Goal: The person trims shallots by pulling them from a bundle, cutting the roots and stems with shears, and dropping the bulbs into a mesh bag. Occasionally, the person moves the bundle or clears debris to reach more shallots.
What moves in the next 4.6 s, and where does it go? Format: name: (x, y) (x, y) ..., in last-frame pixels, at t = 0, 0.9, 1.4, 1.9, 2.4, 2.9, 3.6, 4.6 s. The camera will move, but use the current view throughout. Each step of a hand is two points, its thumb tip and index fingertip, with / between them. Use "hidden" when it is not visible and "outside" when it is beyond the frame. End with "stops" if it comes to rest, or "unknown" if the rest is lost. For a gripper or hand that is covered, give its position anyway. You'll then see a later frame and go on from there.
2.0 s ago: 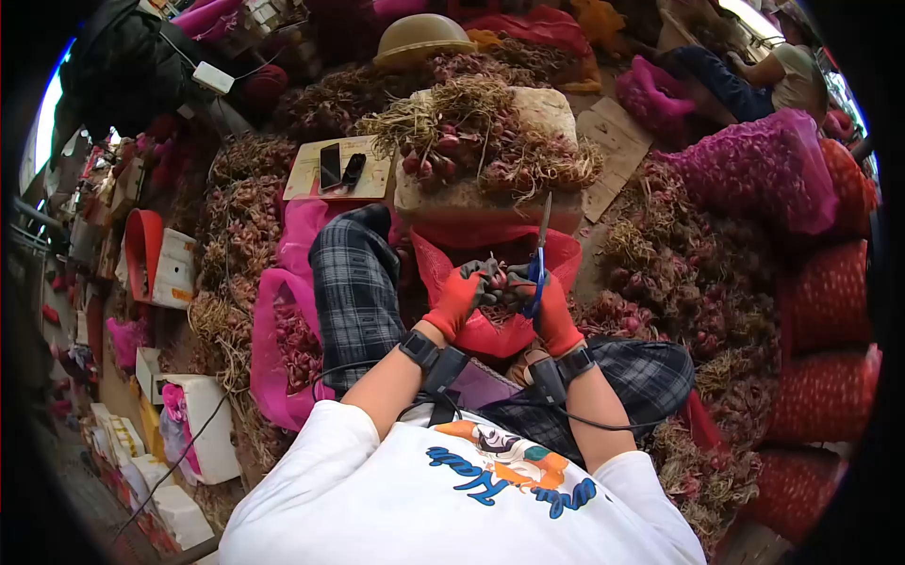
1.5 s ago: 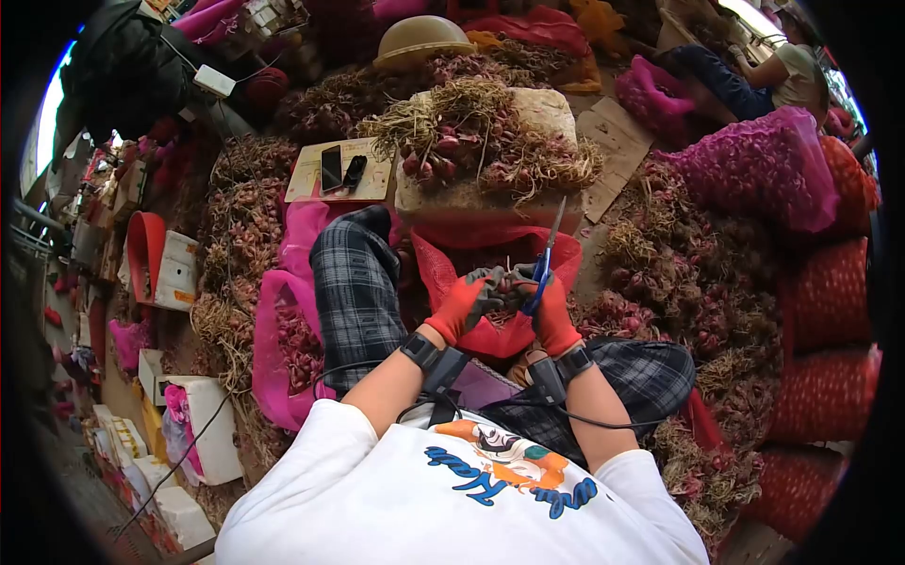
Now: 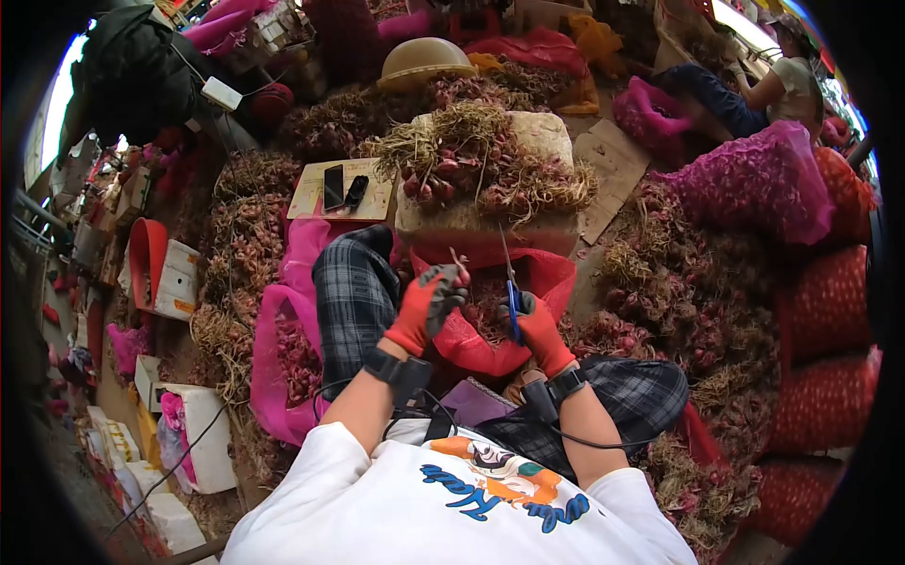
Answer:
blue-handled shears: (512, 285) (595, 205) (588, 211) (557, 209) (541, 213) (551, 259) (548, 253) (542, 267)
small handful of shallots: (457, 273) hidden hidden (519, 181) (518, 248) (512, 276) (506, 288) (505, 289)
left hand: (446, 270)/(456, 275) (470, 183)/(471, 171) (528, 175)/(523, 162) (524, 180)/(524, 180) (507, 233)/(519, 236) (502, 284)/(515, 267) (500, 291)/(506, 285) (490, 277)/(502, 271)
right hand: (505, 311)/(507, 301) (596, 224)/(613, 211) (579, 207)/(585, 216) (552, 200)/(542, 222) (533, 233)/(526, 234) (527, 275)/(520, 271) (525, 274)/(526, 258) (525, 277)/(517, 275)

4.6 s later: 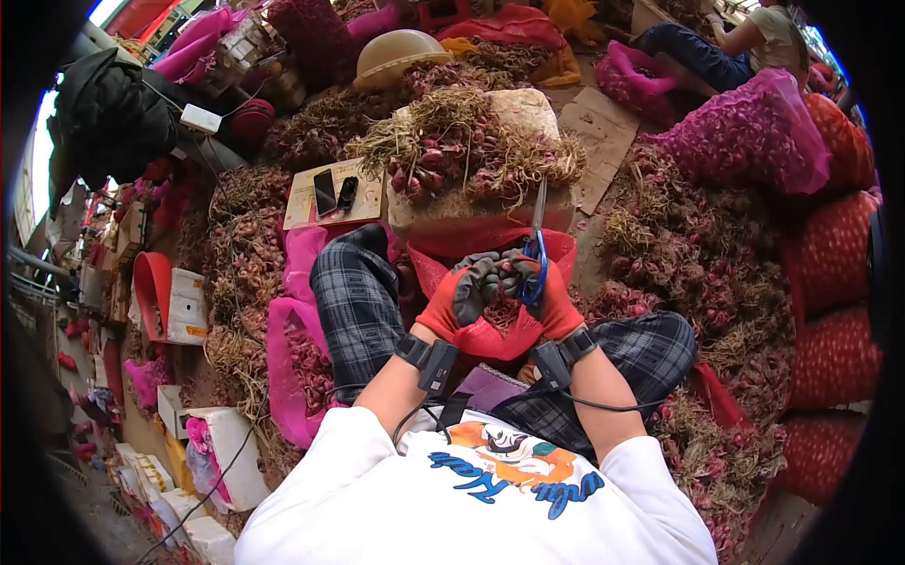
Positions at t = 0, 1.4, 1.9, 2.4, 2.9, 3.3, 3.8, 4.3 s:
blue-handled shears: (536, 246) (516, 254) (518, 251) (509, 279) (513, 279) (512, 280) (511, 285) (520, 263)
small handful of shallots: (502, 273) (493, 274) (470, 267) (455, 262) (462, 262) (461, 267) (464, 262) (493, 274)
left hand: (484, 263)/(497, 255) (494, 287)/(495, 272) (459, 263)/(466, 252) (450, 261)/(452, 260) (450, 263)/(453, 258) (452, 262)/(457, 261) (450, 258)/(457, 257) (485, 290)/(491, 279)
right hand: (520, 258)/(512, 257) (503, 270)/(503, 256) (508, 275)/(524, 259) (513, 296)/(526, 276) (520, 300)/(535, 277) (523, 302)/(536, 280) (519, 312)/(529, 291) (505, 289)/(508, 274)

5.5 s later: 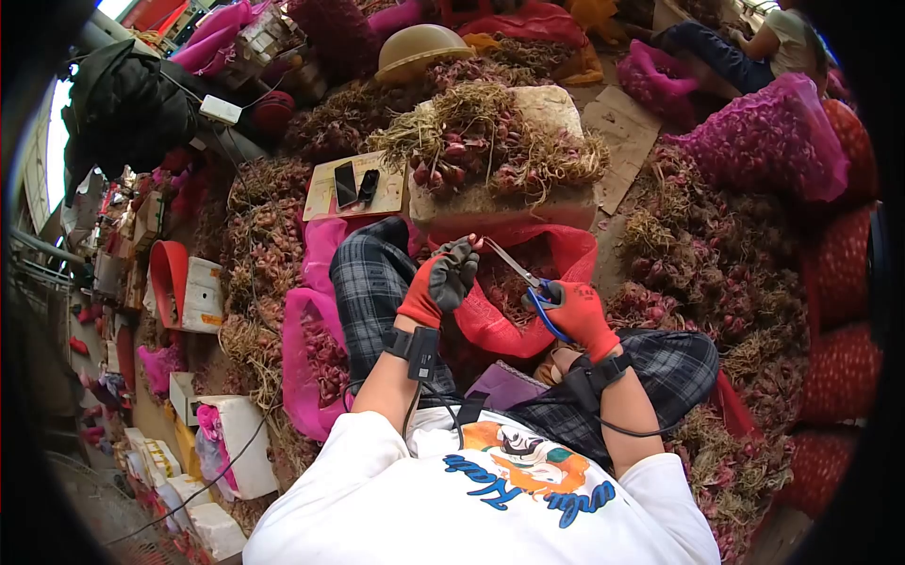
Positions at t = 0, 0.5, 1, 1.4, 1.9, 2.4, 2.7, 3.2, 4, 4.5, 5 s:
blue-handled shears: (534, 284) (553, 277) (551, 268) (567, 236) (547, 228) (549, 220) (540, 230) (538, 225) (535, 231) (550, 239) (565, 233)
small handful of shallots: (474, 244) (406, 245) hidden hidden hidden hidden hidden hidden hidden hidden hidden
shallot cluster with roots: hidden hidden hidden hidden hidden hidden (497, 194) (493, 193) (476, 184) (531, 260) (534, 249)
left hand: (459, 244)/(467, 239) (386, 249)/(397, 238) (299, 292)/(287, 283) (513, 182)/(510, 151) (509, 219)/(483, 174) (494, 209)/(482, 178) (502, 212)/(487, 182) (504, 203)/(488, 184) (454, 175)/(475, 170) (523, 261)/(529, 262) (512, 230)/(529, 237)
right hand: (533, 300)/(543, 295) (545, 294)/(557, 289) (548, 285)/(570, 276) (554, 252)/(576, 247) (539, 236)/(548, 249) (541, 215)/(543, 234) (533, 234)/(530, 249) (532, 230)/(527, 245) (534, 238)/(534, 251) (537, 244)/(534, 243) (552, 241)/(549, 243)

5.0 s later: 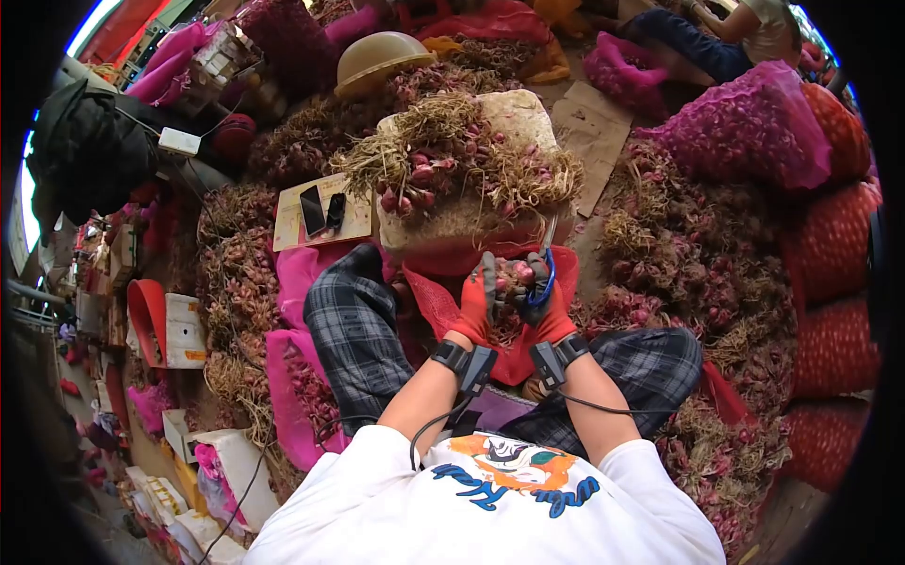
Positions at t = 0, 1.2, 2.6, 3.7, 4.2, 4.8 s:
blue-handled shears: (544, 257) (601, 229) (524, 275) (510, 327) stops
shallot cluster with roots: (513, 277) (569, 235) (502, 304) (482, 295) (468, 290) (467, 286)
left hand: (489, 259)/(507, 264) (454, 210)/(445, 208) (483, 293)/(509, 298) (473, 288)/(478, 305) (461, 280)/(473, 277) (460, 279)/(468, 278)
right hand: (531, 267)/(528, 269) (578, 230)/(571, 226) (517, 288)/(512, 283) (510, 343)/(524, 335) (515, 341)/(534, 325) (514, 340)/(531, 330)

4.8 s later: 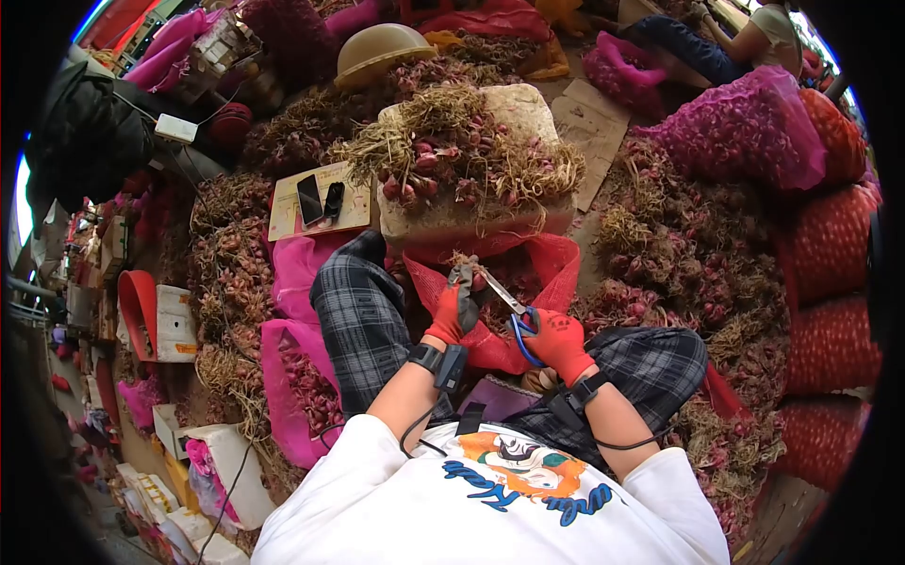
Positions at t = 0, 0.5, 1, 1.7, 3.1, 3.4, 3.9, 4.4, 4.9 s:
blue-handled shears: (519, 311) (521, 309) (521, 313) (525, 284) (518, 300) (528, 287) (539, 280) (537, 279) (544, 273)
shallot cluster with roots: (471, 274) (472, 276) (471, 275) (501, 285) (467, 264) (476, 266) (509, 295) (513, 294) (526, 283)
left hand: (464, 267)/(472, 266) (464, 269)/(469, 267) (466, 269)/(470, 264) (502, 289)/(516, 272) (456, 263)/(464, 262) (476, 276)/(479, 261) (502, 303)/(503, 282) (503, 289)/(502, 289) (466, 266)/(472, 251)
right hand: (518, 328)/(535, 319) (517, 327)/(527, 332) (519, 333)/(538, 325) (517, 297)/(509, 291) (522, 326)/(535, 303) (522, 310)/(519, 304) (529, 293)/(521, 287) (531, 291)/(523, 288) (533, 287)/(527, 278)

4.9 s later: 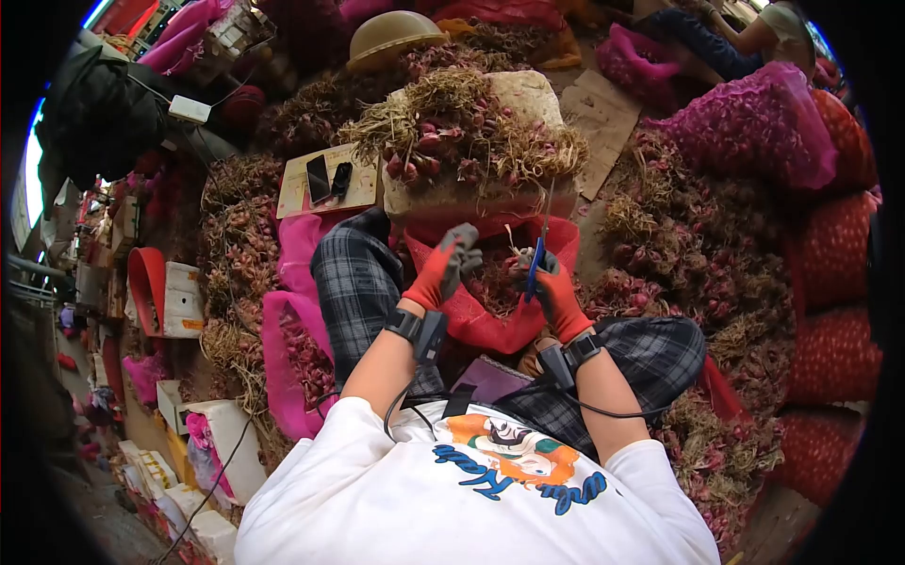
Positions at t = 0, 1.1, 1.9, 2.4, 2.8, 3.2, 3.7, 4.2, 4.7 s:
blue-handled shears: (539, 250) (532, 261) (570, 241) (541, 252) (543, 254) (539, 256) (525, 272) (539, 259) (536, 254)
shallot cluster with roots: (520, 260) (503, 279) (495, 275) (509, 275) (502, 272) (487, 256) (479, 252) (487, 260) (509, 290)
left hand: (461, 240)/(469, 227) (489, 300)/(500, 274) (486, 278)/(494, 275) (495, 282)/(505, 274) (490, 272)/(498, 260) (476, 259)/(490, 258) (465, 270)/(466, 251) (475, 258)/(489, 258) (502, 278)/(510, 287)
right hand: (527, 263)/(522, 255) (512, 281)/(514, 268) (558, 254)/(545, 247) (528, 272)/(526, 259) (533, 265)/(532, 262) (524, 276)/(525, 259) (530, 286)/(523, 294) (527, 276)/(525, 270) (521, 275)/(519, 267)

